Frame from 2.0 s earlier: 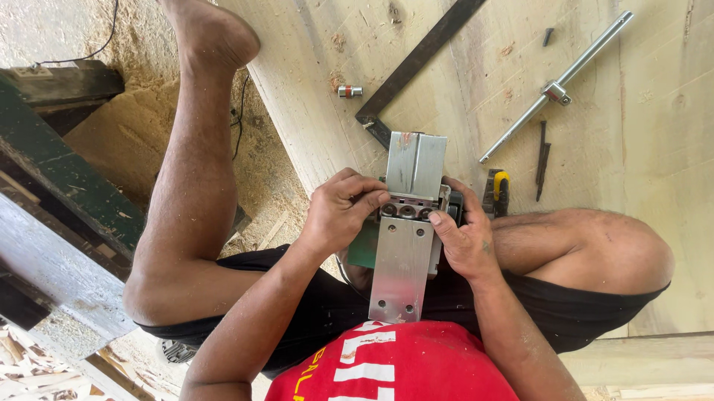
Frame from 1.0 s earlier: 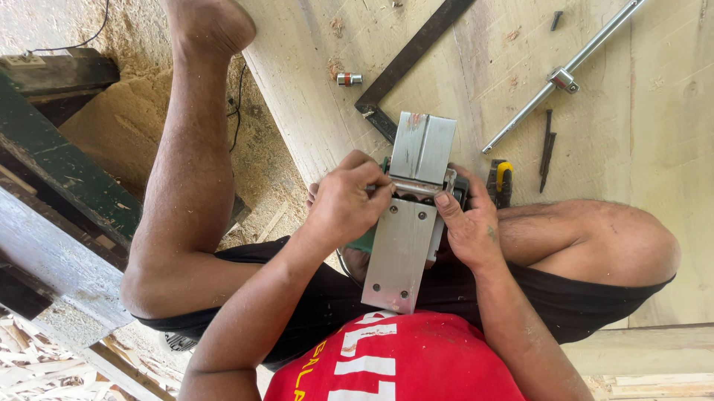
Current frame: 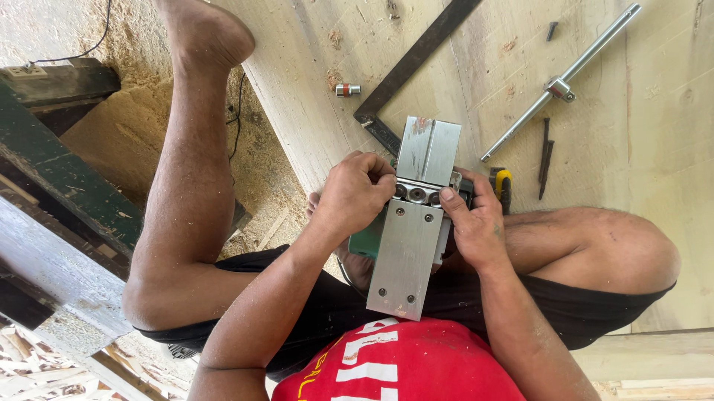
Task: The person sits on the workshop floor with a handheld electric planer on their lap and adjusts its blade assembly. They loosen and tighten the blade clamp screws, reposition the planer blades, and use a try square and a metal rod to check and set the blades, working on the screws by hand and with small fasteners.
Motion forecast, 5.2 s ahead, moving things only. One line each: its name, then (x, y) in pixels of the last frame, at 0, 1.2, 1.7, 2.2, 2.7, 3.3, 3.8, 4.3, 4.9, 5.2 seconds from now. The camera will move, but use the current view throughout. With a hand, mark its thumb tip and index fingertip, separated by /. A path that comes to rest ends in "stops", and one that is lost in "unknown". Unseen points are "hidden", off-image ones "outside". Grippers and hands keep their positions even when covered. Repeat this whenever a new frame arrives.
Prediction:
green and silver electric planer: (412, 217) (411, 217) (409, 216) (411, 218) (412, 217) (407, 214) (399, 209) (395, 209) (402, 210) (392, 210)
small chrome socket with red band: (347, 89) (347, 89) (347, 89) (347, 89) (347, 89) (350, 83) (364, 150) (375, 161) (389, 173) (395, 179)
left hand: (391, 179)/(388, 178) (390, 175)/(388, 176) (389, 175)/(387, 175) (391, 177)/(387, 177) (393, 173)/(389, 171) (356, 84)/(346, 58) (377, 149)/(362, 136) (399, 181)/(375, 178) (402, 173)/(385, 151) (386, 181)/(373, 177)
right hand: (443, 188)/(450, 170) (447, 189)/(451, 170) (443, 189)/(449, 172) (445, 190)/(458, 172) (427, 186)/(459, 162) (420, 174)/(454, 151) (417, 175)/(453, 151) (410, 173)/(447, 151) (416, 170)/(454, 146) (406, 170)/(447, 144)

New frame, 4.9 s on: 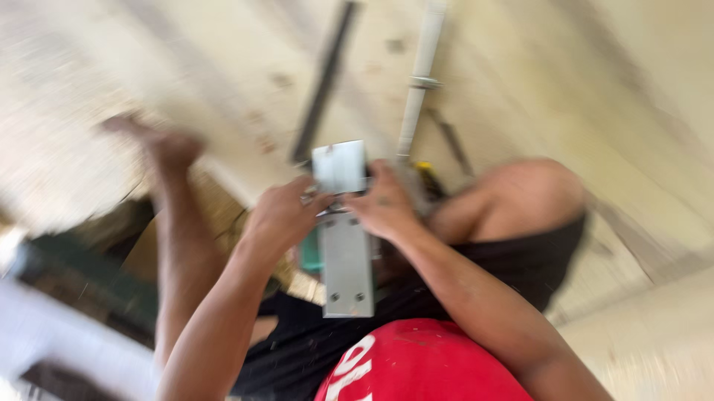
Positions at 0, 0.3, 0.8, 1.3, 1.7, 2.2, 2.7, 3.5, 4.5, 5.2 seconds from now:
green and silver electric planer: (345, 228) (338, 232) (338, 230) (335, 233) (340, 237) (338, 237) (338, 234) (336, 236) (345, 206) (339, 205)
small chrome socket with red band: (321, 202) (329, 205) (329, 203) (353, 200) (367, 184) (365, 185) (364, 182) (366, 188) (286, 170) (289, 172)
left hand: (330, 198)/(317, 186) (322, 209)/(314, 210) (329, 206)/(316, 203) (352, 190)/(341, 199) (358, 207)/(353, 204) (364, 194)/(362, 162) (361, 191)/(357, 152) (370, 188)/(353, 185) (285, 165)/(285, 155) (285, 174)/(289, 166)
right hand: (337, 191)/(368, 160) (333, 194)/(365, 161) (335, 192)/(362, 167) (362, 185)/(364, 167) (366, 177)/(359, 165) (365, 177)/(358, 166) (339, 173)/(358, 154) (363, 173)/(355, 153) (358, 221)/(397, 198) (370, 246)/(355, 232)

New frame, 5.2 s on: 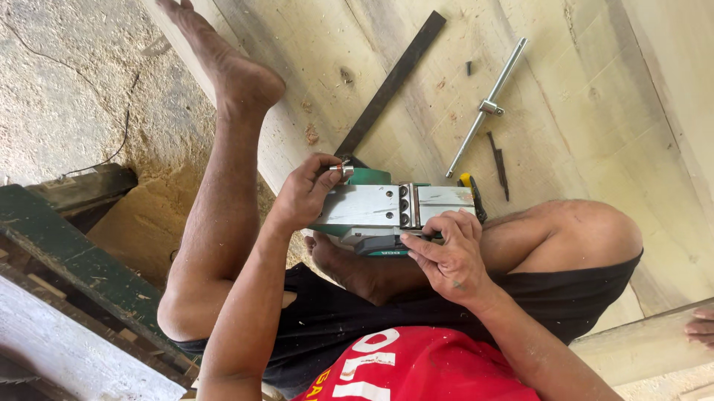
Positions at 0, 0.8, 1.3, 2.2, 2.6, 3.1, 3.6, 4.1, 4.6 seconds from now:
green and silver electric planer: (388, 211) (399, 212) (401, 213) (394, 215) (398, 218) (399, 221) (389, 216) (381, 216) (376, 223)
small chrome socket with red band: (341, 170) (369, 181) (364, 178) (356, 175) (358, 186) (364, 189) (341, 186) (333, 189) (327, 197)
left hand: (338, 172)/(341, 164) (369, 183)/(369, 167) (429, 195)/(423, 183) (360, 168)/(348, 166) (354, 180)/(350, 180) (362, 183)/(354, 185) (339, 176)/(334, 177) (331, 179)/(326, 179) (324, 184)/(321, 185)
right hand: (413, 255)/(405, 240) (416, 253)/(421, 240) (413, 258)/(417, 242) (417, 259)/(421, 247) (431, 262)/(430, 250) (436, 262)/(438, 255) (419, 259)/(409, 244) (405, 258)/(397, 242) (396, 262)/(391, 247)

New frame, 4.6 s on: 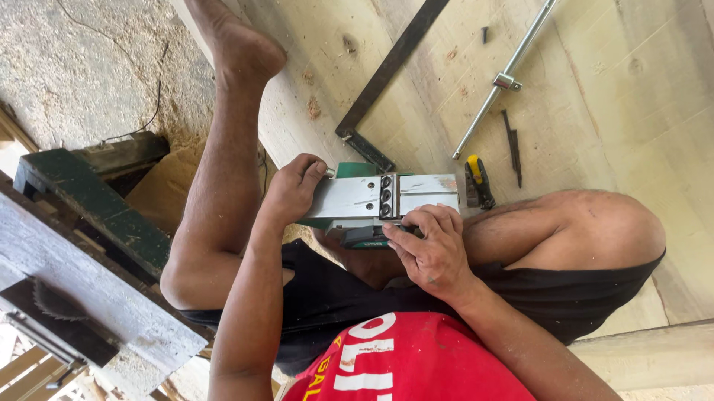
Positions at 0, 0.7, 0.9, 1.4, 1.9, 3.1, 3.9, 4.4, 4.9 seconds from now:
small chrome socket with red band: (328, 173) (329, 94) (324, 98) stops
left hand: (325, 159)/(324, 160) (333, 69)/(324, 56) (336, 94)/(317, 67) (380, 218)/(393, 172) (379, 218)/(392, 166) (380, 220)/(390, 172) (385, 208)/(393, 169) (337, 169)/(325, 161) unknown
right hand: (393, 243)/(386, 228) (391, 244)/(381, 227) (390, 244)/(382, 227) (390, 247)/(379, 230) (389, 245)/(380, 228) (389, 246)/(387, 231) (389, 246)/(388, 232) (393, 246)/(384, 230) (382, 250)/(367, 230)

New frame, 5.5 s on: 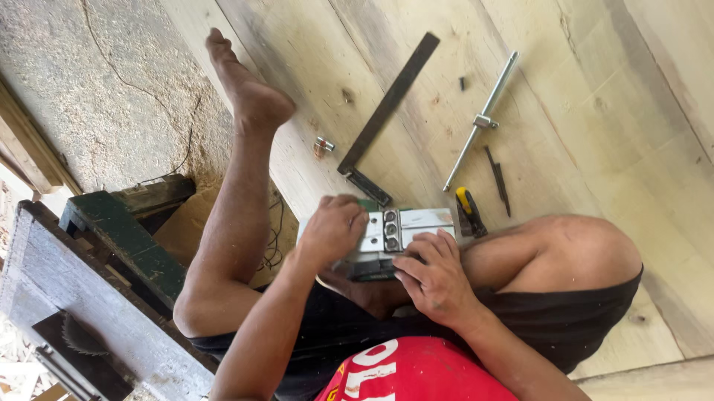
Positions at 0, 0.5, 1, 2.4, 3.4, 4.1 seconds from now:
green and silver electric planer: (379, 236) (389, 245) (387, 246) (384, 247) (361, 237) (378, 260)
dark metal try square: (385, 108) (385, 108) (385, 108) (363, 107) (158, 175) (241, 202)
chrome sliding T-handle wrench rod: (481, 121) (481, 121) (468, 115) (433, 135) stops
left hand: (216, 18)/(204, 7) (264, 34)/outside (245, 32)/(201, 11) (356, 137)/(353, 121) (218, 120)/(192, 129) (282, 210)/(293, 200)
right hand: (399, 276)/(393, 261) (411, 276)/(404, 266) (415, 278)/(415, 272) (426, 281)/(422, 268) (389, 282)/(384, 261) (420, 298)/(413, 281)

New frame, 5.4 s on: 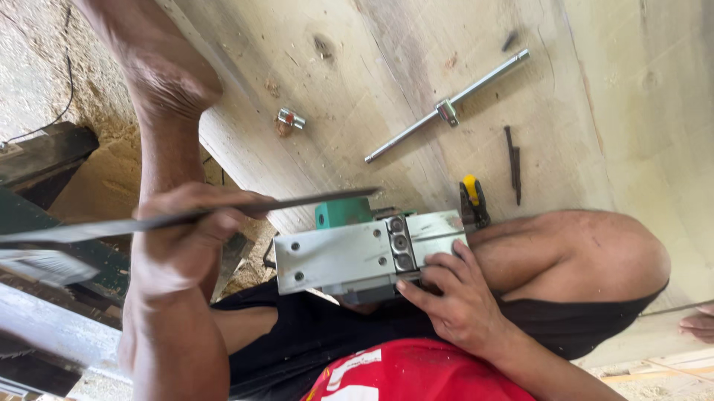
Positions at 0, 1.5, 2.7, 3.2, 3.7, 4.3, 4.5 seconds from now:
green and silver electric planer: (368, 254) (361, 238) (351, 231) (354, 231) (364, 242) (373, 244) (374, 243)
dark metal try square: (156, 221) (324, 164) (337, 160) (337, 160) (338, 159) (89, 160) (192, 185)
left hand: (242, 215)/(253, 206) (337, 163)/(337, 150) (352, 200)/(362, 191) (355, 194)/(361, 183) (353, 165)/(354, 149) (189, 166)/(189, 159) (228, 186)/(223, 178)
right hand: (430, 301)/(399, 283) (370, 284)/(357, 270) (368, 281)/(357, 270) (383, 269)/(377, 260) (392, 279)/(378, 272) (410, 291)/(404, 281) (414, 293)/(406, 281)

